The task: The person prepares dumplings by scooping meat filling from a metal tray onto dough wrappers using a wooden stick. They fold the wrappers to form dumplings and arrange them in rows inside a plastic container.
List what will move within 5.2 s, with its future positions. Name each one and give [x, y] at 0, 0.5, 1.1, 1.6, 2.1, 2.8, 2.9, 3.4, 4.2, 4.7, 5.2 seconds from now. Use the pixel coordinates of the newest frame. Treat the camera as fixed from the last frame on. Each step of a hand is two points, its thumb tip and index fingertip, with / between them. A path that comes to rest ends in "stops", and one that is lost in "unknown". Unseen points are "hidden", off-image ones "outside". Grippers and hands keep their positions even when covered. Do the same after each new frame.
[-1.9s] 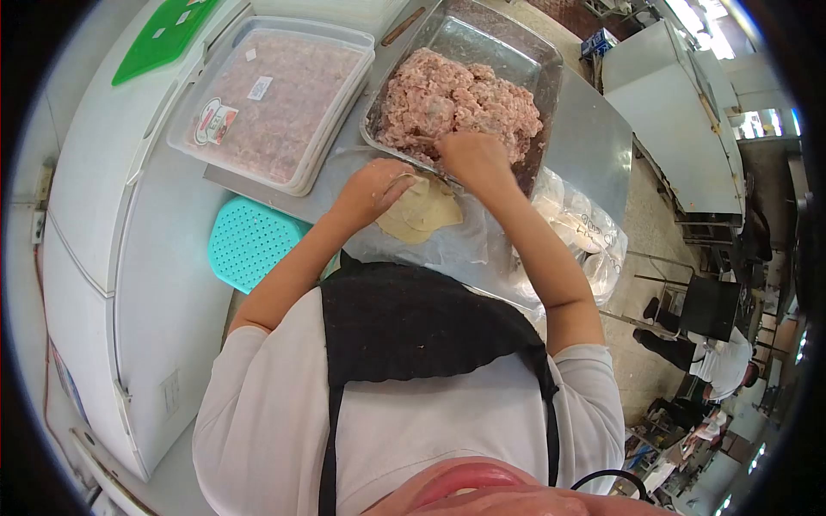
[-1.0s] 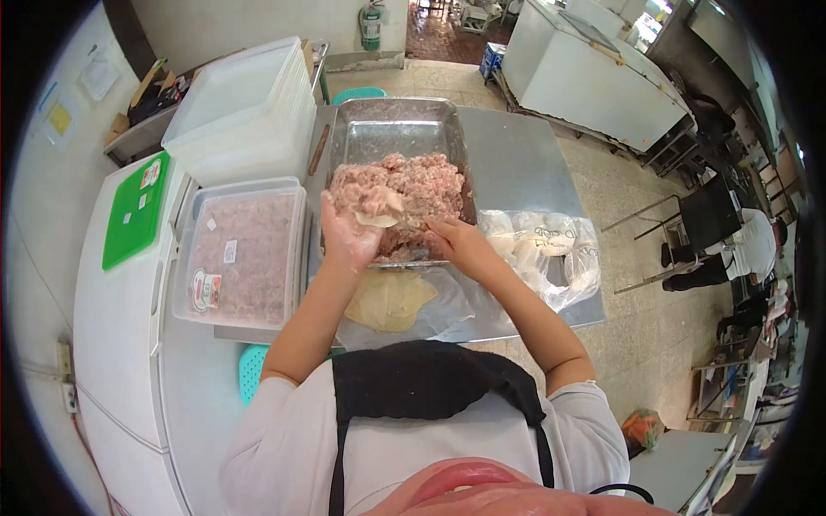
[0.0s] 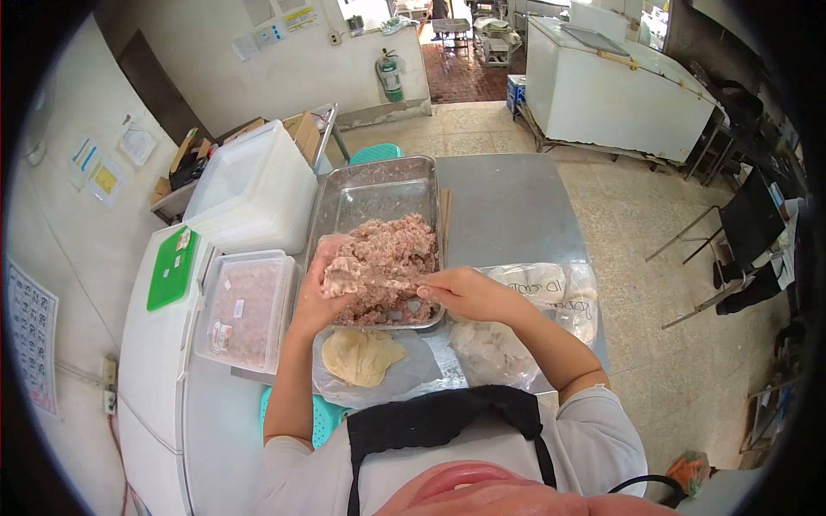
flat wooden stick: [391, 283] [376, 277] [387, 290] [348, 308] [282, 301] [363, 299] [364, 295] [407, 306] [373, 319] [353, 321] [340, 312]
round dumpling wrapper: [341, 280] [326, 289] [338, 296] [302, 295] [255, 295] [268, 261] [277, 258] stops
round dumpling wrapper: hidden hidden hidden hidden hidden hidden hidden hidden [335, 347] [309, 341] [326, 328]
left hand: [349, 282]/[331, 235] [352, 291]/[348, 275] [357, 298]/[350, 281] [314, 301]/[309, 271] [267, 312]/[265, 292] [274, 264]/[266, 235] [281, 261]/[273, 231] [331, 327]/[330, 316] [324, 336]/[328, 333] [308, 343]/[314, 332] [323, 315]/[329, 314]
right hand: [424, 291]/[416, 282] [410, 293]/[400, 280] [417, 301]/[409, 287] [377, 316]/[377, 298] [302, 323]/[300, 305] [377, 318]/[385, 304] [380, 315]/[387, 302] [428, 300]/[432, 300] [388, 320]/[399, 320] [366, 319]/[379, 321] [331, 326]/[336, 319]

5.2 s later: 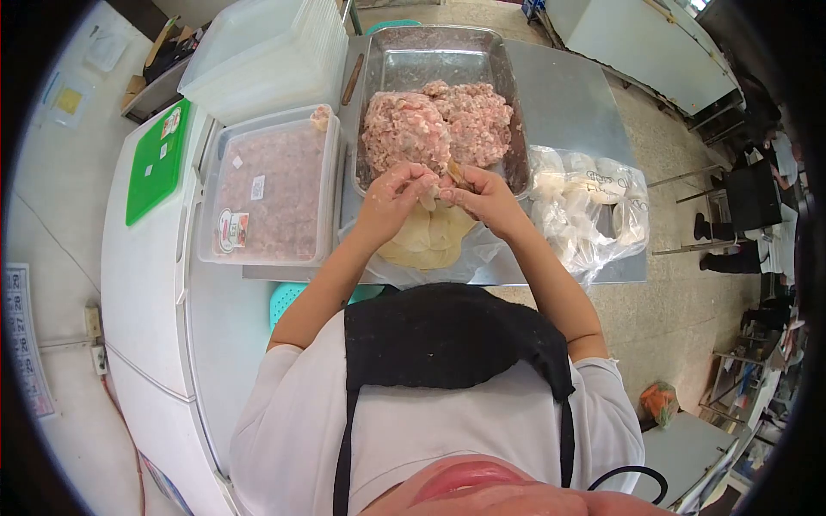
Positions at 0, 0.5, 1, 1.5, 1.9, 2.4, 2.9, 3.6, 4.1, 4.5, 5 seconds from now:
flat wooden stick: [454, 172] [488, 162] [477, 177] [476, 162] [459, 142] [488, 143] [524, 150] [488, 151] [505, 168] [504, 155] [453, 148]
round dumpling wrapper: [429, 193] [436, 194] [453, 199] [424, 174] [419, 127] [412, 140] [453, 141] [411, 157] [458, 159] [437, 153] [401, 134]
left hand: [424, 175]/[429, 176] [446, 197]/[446, 187] [460, 198]/[452, 188] [425, 164]/[425, 147] [386, 98]/[411, 94] [364, 104]/[408, 103] [485, 151]/[470, 111] [449, 153]/[438, 145] [476, 165]/[473, 148] [458, 163]/[442, 134] [415, 147]/[404, 124]
right hand: [445, 189]/[441, 182] [488, 174]/[482, 174] [475, 204]/[471, 196] [473, 176]/[463, 164] [469, 153]/[465, 140] [528, 166]/[524, 152] [554, 164]/[537, 152] [527, 165]/[518, 142] [531, 172]/[518, 157] [537, 162]/[531, 148] [499, 175]/[495, 158]

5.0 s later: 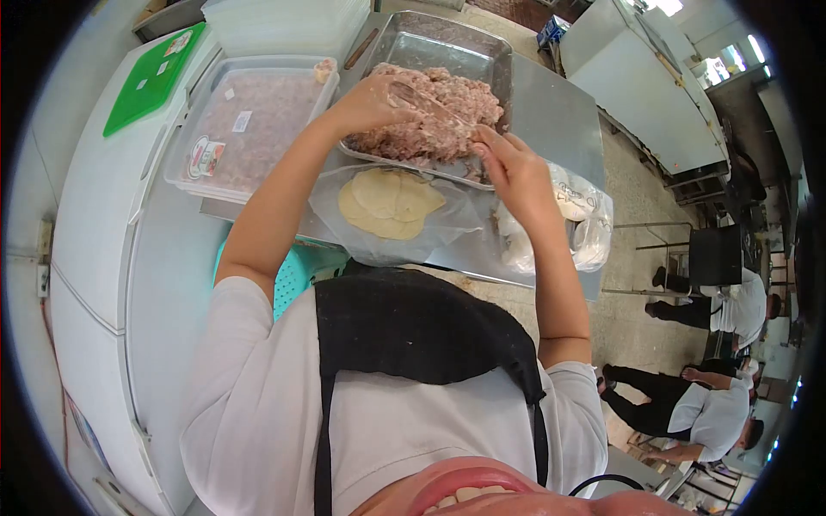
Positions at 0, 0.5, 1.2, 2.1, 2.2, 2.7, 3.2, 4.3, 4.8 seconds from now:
flat wooden stick: [448, 115] [378, 112] [467, 165] [460, 134] [461, 132] [456, 132] [512, 151] hidden [492, 158]
round dumpling wrapper: [400, 95] [307, 86] [315, 70] [308, 71] stops
round dumpling wrapper: hidden hidden hidden hidden hidden [409, 183] [406, 178] [402, 177] [361, 162]
left hand: [410, 109]/[405, 88] [322, 107]/[322, 83] [321, 64]/[315, 41] [399, 195]/[394, 180] [395, 201]/[391, 184] [415, 195]/[410, 176] [406, 186]/[402, 170] [402, 174]/[409, 171] [355, 148]/[363, 139]
right hand: [485, 148]/[484, 134] [410, 141]/[412, 123] [485, 197]/[488, 187] [485, 156]/[479, 153] [485, 154]/[479, 154] [481, 155]/[478, 156] [533, 154]/[536, 159] [494, 168]/[496, 168] [511, 158]/[513, 161]

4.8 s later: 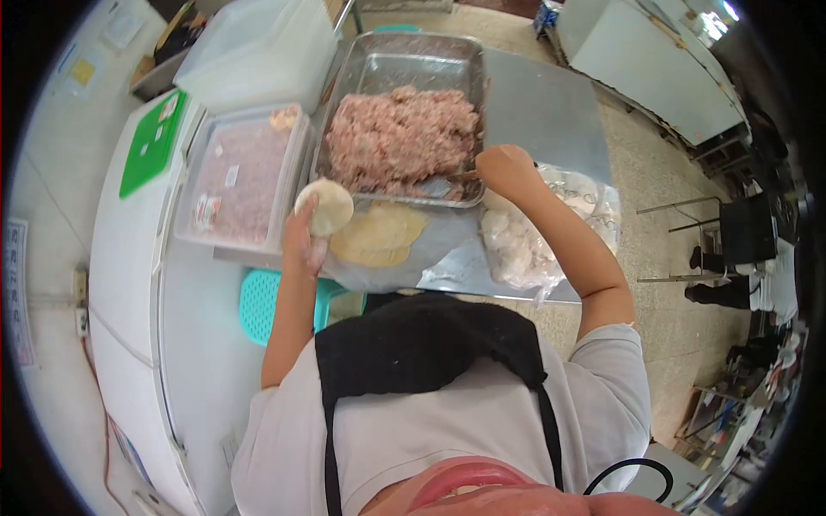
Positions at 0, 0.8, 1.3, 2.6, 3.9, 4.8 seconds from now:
flat wooden stick: [462, 174] [394, 166] [405, 148] [449, 142] [393, 165] [433, 151]
round dumpling wrapper: [324, 206] [331, 185] [351, 142] [375, 147] [347, 153] [386, 139]
left hand: [314, 195]/[324, 183] [311, 171]/[326, 163] [305, 114]/[349, 103] [399, 155]/[389, 136] [358, 172]/[362, 147] [404, 147]/[385, 115]
right hand: [481, 171]/[485, 172] [403, 172]/[414, 184] [423, 170]/[429, 161] [469, 164]/[460, 154] [412, 189]/[417, 172] [464, 169]/[464, 160]

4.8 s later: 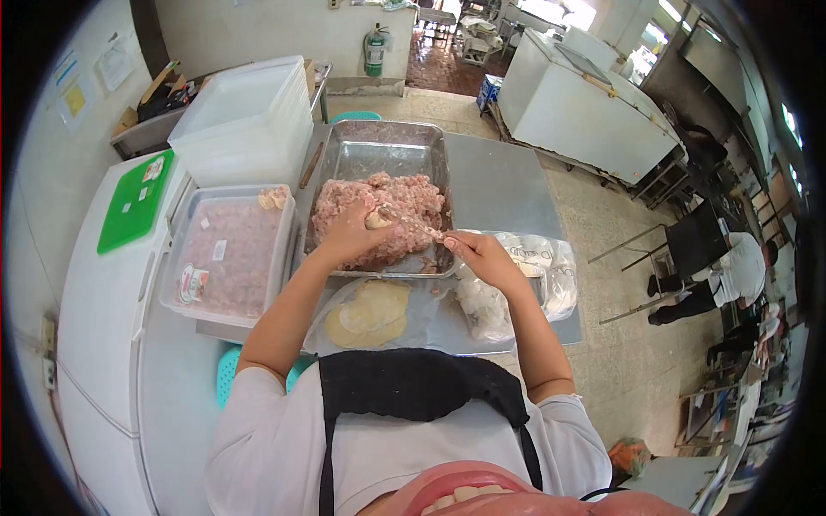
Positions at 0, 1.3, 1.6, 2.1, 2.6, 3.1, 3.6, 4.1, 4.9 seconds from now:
flat wooden stick: [421, 228] [440, 258] [452, 241] [353, 273] [318, 270] [308, 284] [321, 290] [365, 286] [419, 202]
round dumpling wrapper: [378, 219] [399, 248] [390, 249] [315, 263] [273, 268] [237, 264] [215, 247] [249, 201] [253, 199]
round dumpling wrapper: hidden hidden hidden hidden hidden hidden hidden [334, 317] [370, 305]
left hand: [396, 226]/[375, 198] [420, 257]/[407, 238] [417, 259]/[400, 244] [342, 277]/[334, 266] [284, 288]/[284, 258] [248, 281]/[245, 261] [221, 253]/[215, 225] [253, 201]/[242, 185] [382, 305]/[380, 293]
right hand: [448, 241]/[446, 234] [466, 265]/[454, 254] [478, 250]/[468, 255] [389, 284]/[387, 275] [352, 289]/[355, 277] [332, 301]/[337, 290] [341, 314]/[344, 307] [385, 305]/[383, 300] [447, 209]/[450, 208]

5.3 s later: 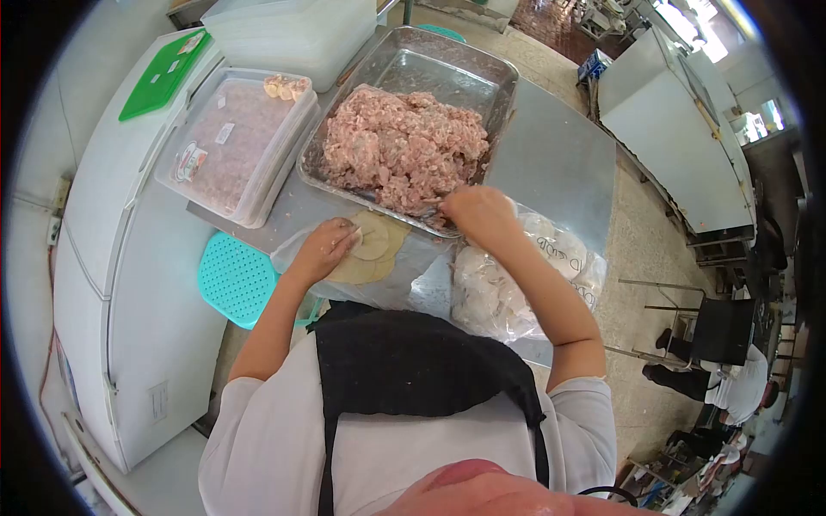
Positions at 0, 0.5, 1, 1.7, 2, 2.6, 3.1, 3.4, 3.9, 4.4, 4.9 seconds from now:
flat wooden stick: [436, 208] [393, 167] [375, 164] [355, 180] [348, 186] [397, 149] [411, 172] [420, 169] [442, 170] [454, 170] [444, 169]
round dumpling wrapper: [369, 237] [331, 208] [314, 207] [275, 236] [273, 235] [344, 134] [346, 152] [369, 155] [390, 153] [393, 146] [381, 153]
left hand: [356, 239]/[356, 230] [326, 214]/[334, 208] [327, 207]/[337, 199] [283, 234]/[297, 229] [279, 217]/[294, 211] [319, 92]/[356, 93] [306, 110]/[355, 113] [321, 108]/[371, 112] [402, 157]/[402, 111] [399, 156]/[412, 128] [401, 163]/[400, 151]
right hand: [447, 205]/[457, 208] [419, 171]/[423, 174] [406, 170]/[412, 174] [355, 176]/[359, 177] [357, 188]/[370, 192] [424, 190]/[432, 170] [440, 200]/[444, 183] [439, 202]/[438, 183] [476, 193]/[464, 193] [486, 188]/[479, 172] [472, 201]/[472, 184]

